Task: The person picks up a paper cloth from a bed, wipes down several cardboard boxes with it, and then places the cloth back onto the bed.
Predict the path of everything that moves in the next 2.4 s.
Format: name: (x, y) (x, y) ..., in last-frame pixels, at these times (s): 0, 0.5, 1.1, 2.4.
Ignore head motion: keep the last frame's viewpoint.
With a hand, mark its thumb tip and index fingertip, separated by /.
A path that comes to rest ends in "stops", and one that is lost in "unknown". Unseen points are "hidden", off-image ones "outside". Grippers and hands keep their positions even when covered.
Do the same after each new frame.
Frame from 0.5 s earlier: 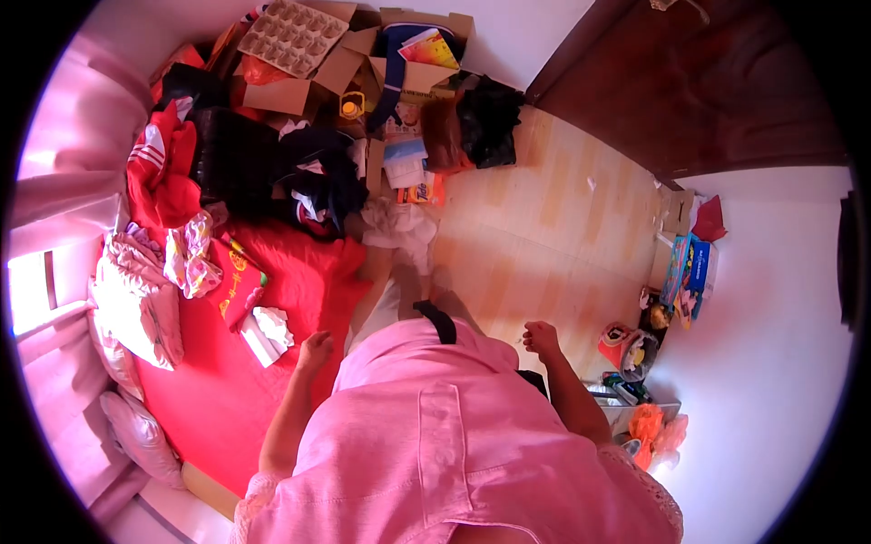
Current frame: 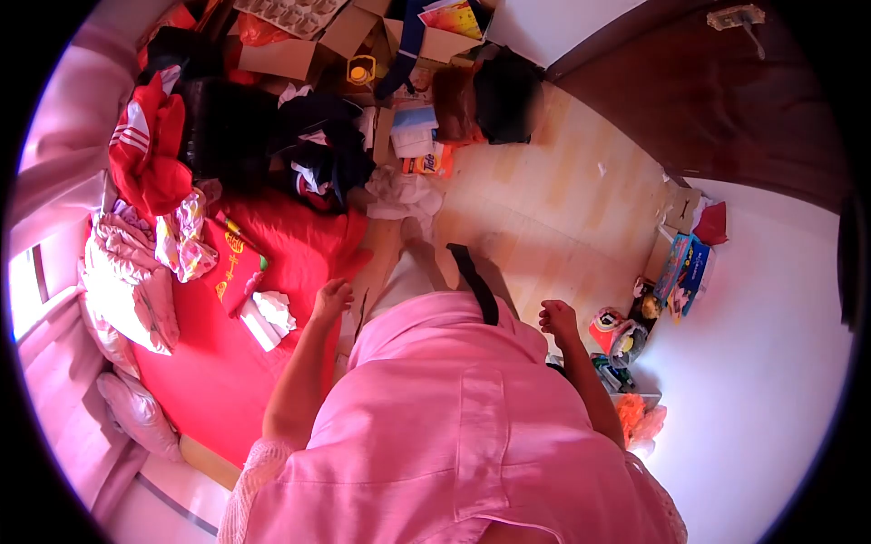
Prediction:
left hand: (346, 285)/(347, 281) (420, 299)/(419, 296) (448, 325)/(446, 324) (441, 234)/(438, 230)
right hand: (545, 304)/(542, 306) (601, 259)/(599, 263) (597, 201)/(597, 206) (568, 356)/(563, 359)

